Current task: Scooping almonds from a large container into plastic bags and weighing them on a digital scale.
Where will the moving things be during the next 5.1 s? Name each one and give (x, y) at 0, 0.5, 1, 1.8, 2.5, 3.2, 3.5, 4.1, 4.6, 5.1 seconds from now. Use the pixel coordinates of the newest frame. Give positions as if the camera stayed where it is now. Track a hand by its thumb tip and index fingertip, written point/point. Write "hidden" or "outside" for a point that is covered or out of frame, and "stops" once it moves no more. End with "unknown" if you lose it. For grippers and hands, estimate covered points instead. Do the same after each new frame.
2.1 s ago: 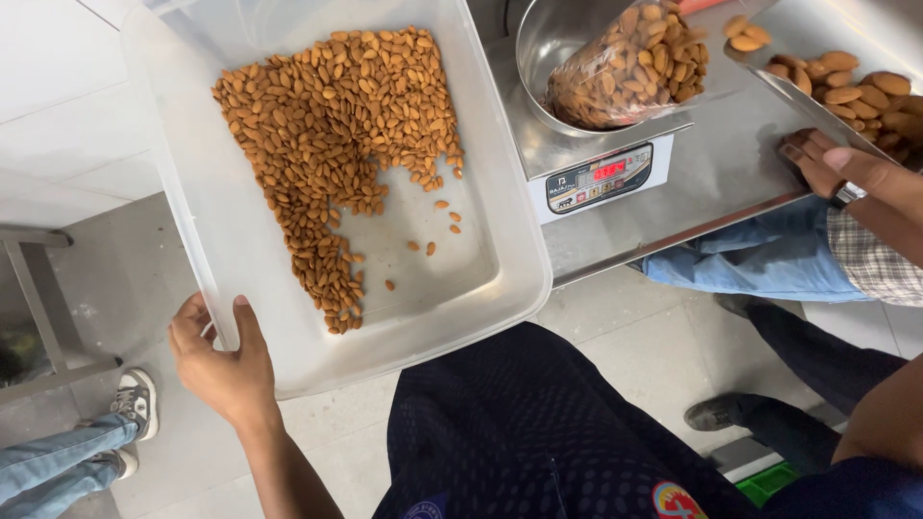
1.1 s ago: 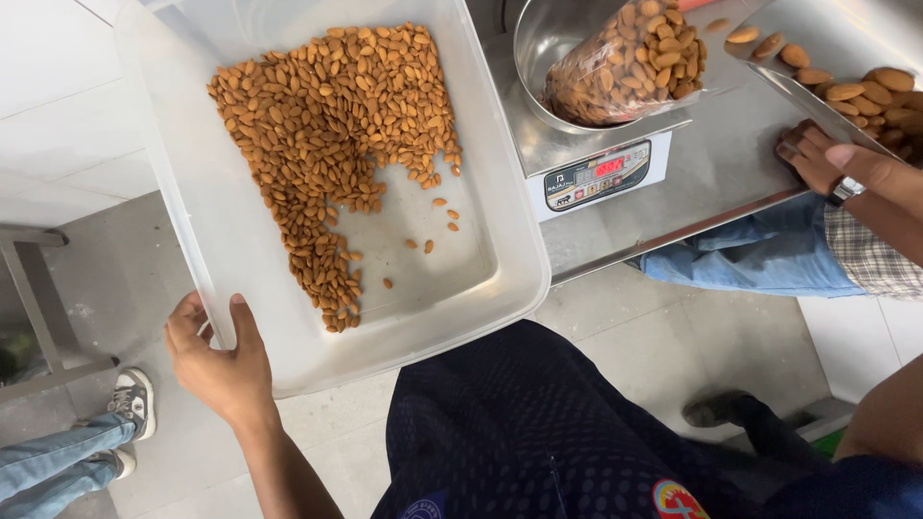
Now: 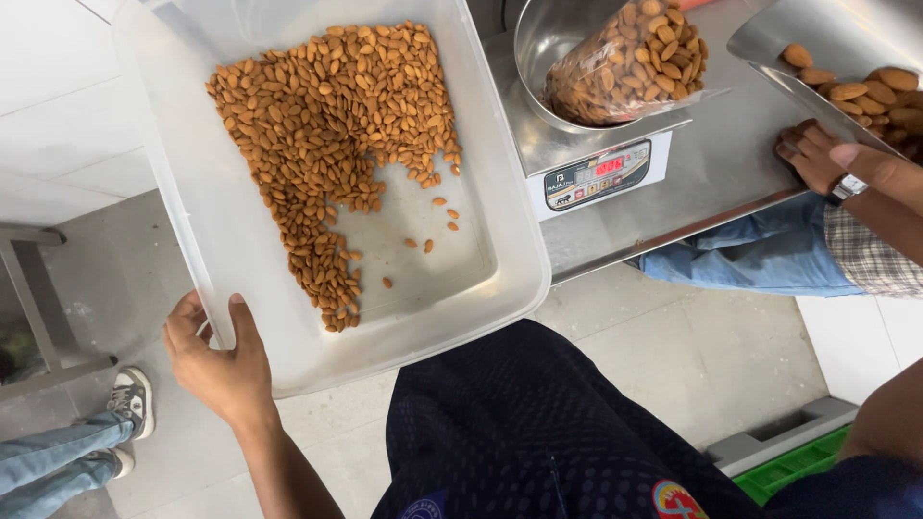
metal scoop: hidden (831, 76) (798, 107) (762, 77) (779, 95) (851, 150) (878, 185) (856, 125) (859, 114) (865, 113)
clear plastic bag filled with almonds: (630, 62) (630, 62) (630, 62) (664, 46) (634, 65) stops
left hand: (235, 299)/(206, 303) (236, 301)/(203, 301) (342, 230)/(304, 187) (630, 14)/outside (575, 91)/(567, 35) (334, 169)/(325, 149) (367, 176)/(359, 153) (339, 210)/(327, 201) (343, 239)/(334, 220) (343, 238)/(330, 221)

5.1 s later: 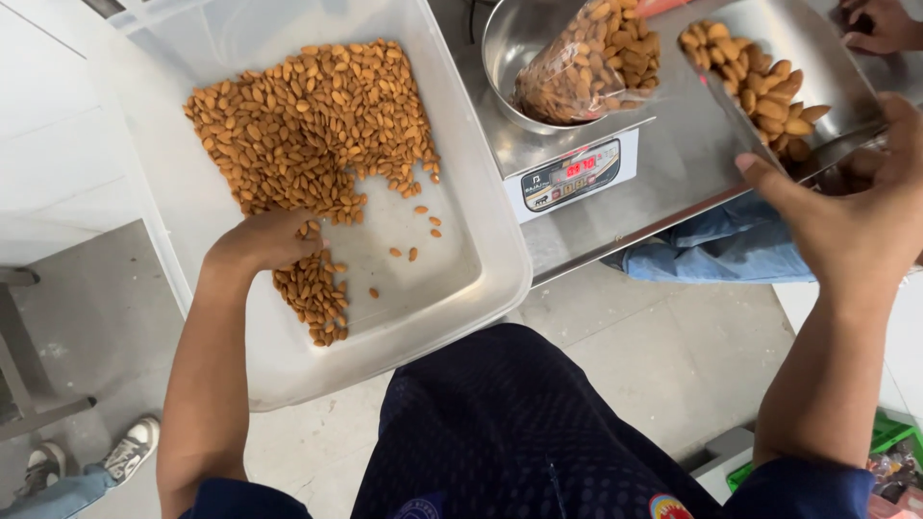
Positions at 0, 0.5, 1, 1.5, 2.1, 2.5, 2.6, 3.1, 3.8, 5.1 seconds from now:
metal scoop: (790, 89) (791, 92) (761, 99) (769, 97) (782, 103) (766, 88) (764, 89) (761, 98) (743, 106) (771, 104)
right hand: (753, 167)/(868, 110) (773, 184)/(830, 141) (736, 175)/(849, 114) (741, 174)/(848, 116) (754, 180)/(824, 135) (738, 165)/(851, 112) (734, 163)/(845, 110) (733, 161)/(831, 119) (723, 176)/(813, 129) (732, 170)/(807, 126)

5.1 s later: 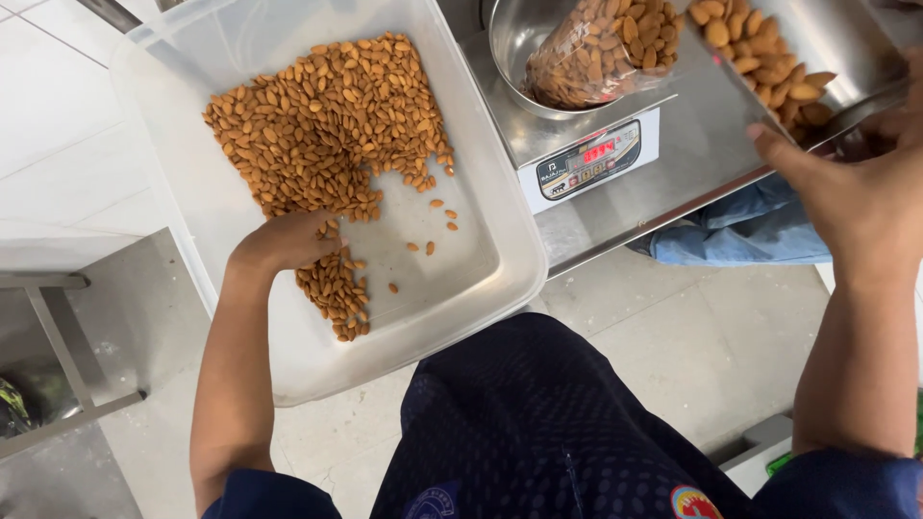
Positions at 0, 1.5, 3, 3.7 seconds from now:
metal scoop: (808, 69) (797, 72) (405, 157) (396, 247)
left hand: (343, 244)/(332, 231) (340, 245)/(336, 223) (350, 235)/(337, 220) (393, 192)/(387, 158)
right hand: (765, 143)/(850, 90) (774, 155)/(811, 124) (427, 198)/(437, 139) (608, 147)/(585, 126)

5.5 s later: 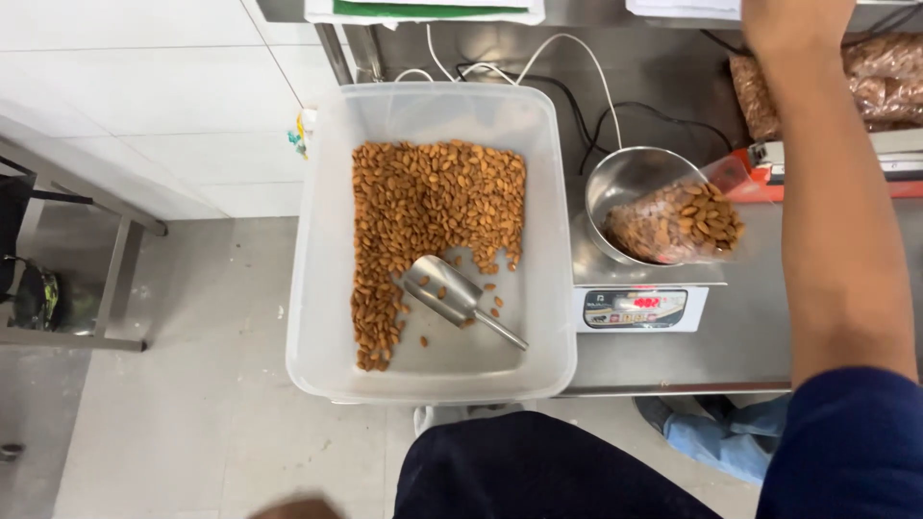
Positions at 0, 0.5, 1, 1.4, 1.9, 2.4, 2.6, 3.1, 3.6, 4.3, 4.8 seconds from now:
empty clear plastic bag: hidden hidden hidden outside (859, 109) (489, 239) (434, 238) (430, 253) (452, 237) (442, 206) (420, 197)
left hand: (308, 517)/outside (341, 497)/(330, 498) (380, 418)/(360, 409) (484, 303)/(475, 292) (732, 92)/(738, 63) (431, 198)/(430, 185) (383, 225)/(380, 221) (415, 281)/(392, 277) (465, 232)/(461, 231) (413, 182)/(425, 195) (388, 158)/(398, 164)

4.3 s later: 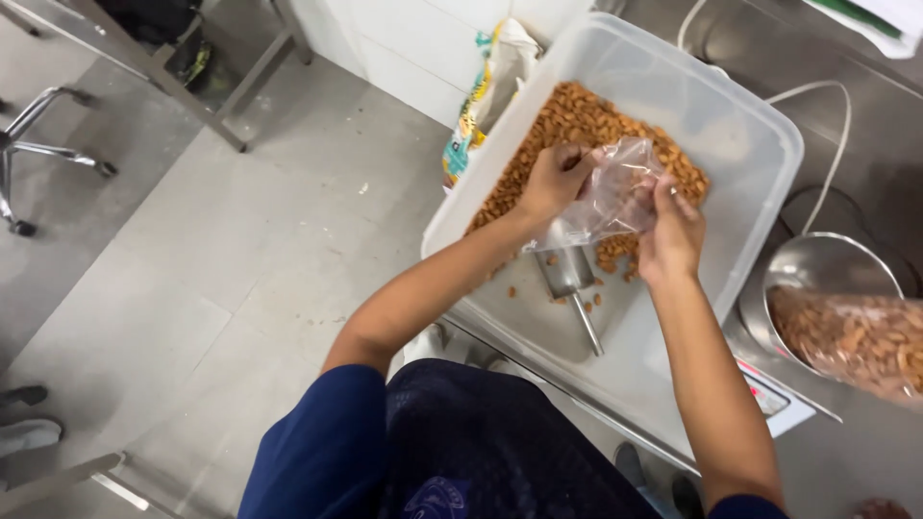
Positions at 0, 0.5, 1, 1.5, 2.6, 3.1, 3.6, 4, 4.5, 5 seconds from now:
empty clear plastic bag: (606, 195) (593, 174) (627, 178) (599, 187) (630, 179) (644, 184) (620, 164) (670, 180) (667, 164) (646, 151)
left hand: (595, 156)/(596, 174) (584, 118)/(591, 129) (615, 175)/(620, 180) (587, 121)/(599, 128) (605, 110)/(620, 127) (609, 139)/(611, 160) (596, 112)/(611, 80) (602, 141)/(626, 135) (614, 151)/(634, 115) (597, 138)/(622, 100)
right hand: (662, 181)/(652, 180) (622, 191)/(613, 197) (708, 162)/(695, 167) (633, 195)/(625, 214) (677, 186)/(654, 187) (713, 194)/(719, 169) (631, 245)/(619, 182) (709, 232)/(739, 184) (690, 232)/(731, 156) (716, 217)/(709, 181)

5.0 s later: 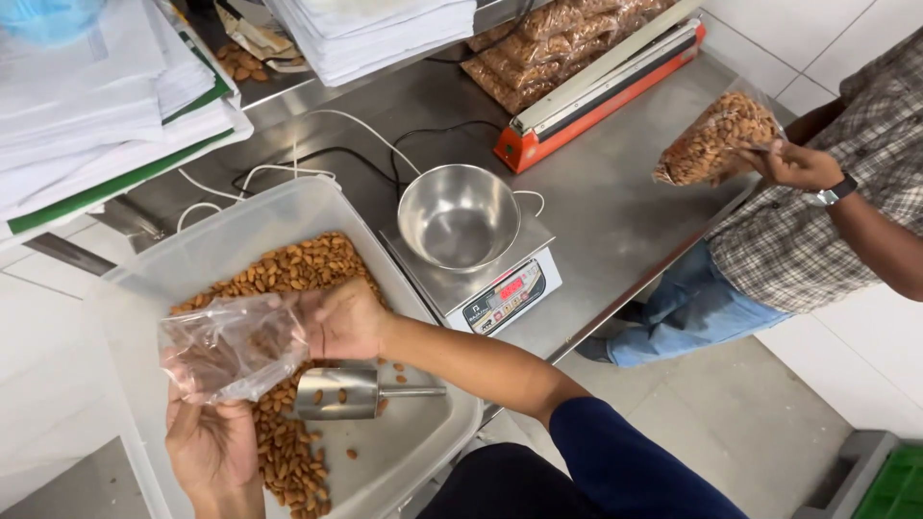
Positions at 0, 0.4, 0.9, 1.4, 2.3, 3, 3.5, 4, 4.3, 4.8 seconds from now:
empty clear plastic bag: (235, 347) (252, 364) (281, 355) (285, 356) (312, 365) (321, 351) (338, 322) (460, 218) (494, 191) (485, 215)
left hand: (198, 382)/(184, 342) (204, 378)/(212, 355) (209, 355)/(238, 364) (252, 361)/(225, 353) (283, 350)/(279, 351) (299, 357)/(306, 342) (311, 326)/(320, 303) (428, 185)/(430, 173) (470, 154)/(464, 149) (476, 198)/(458, 171)
right hand: (321, 319)/(290, 311) (310, 327)/(295, 318) (287, 334)/(287, 292) (309, 342)/(293, 320) (331, 363)/(300, 359) (316, 374)/(316, 367) (317, 350)/(304, 338) (491, 240)/(454, 241) (534, 235)/(521, 205) (524, 242)/(506, 233)

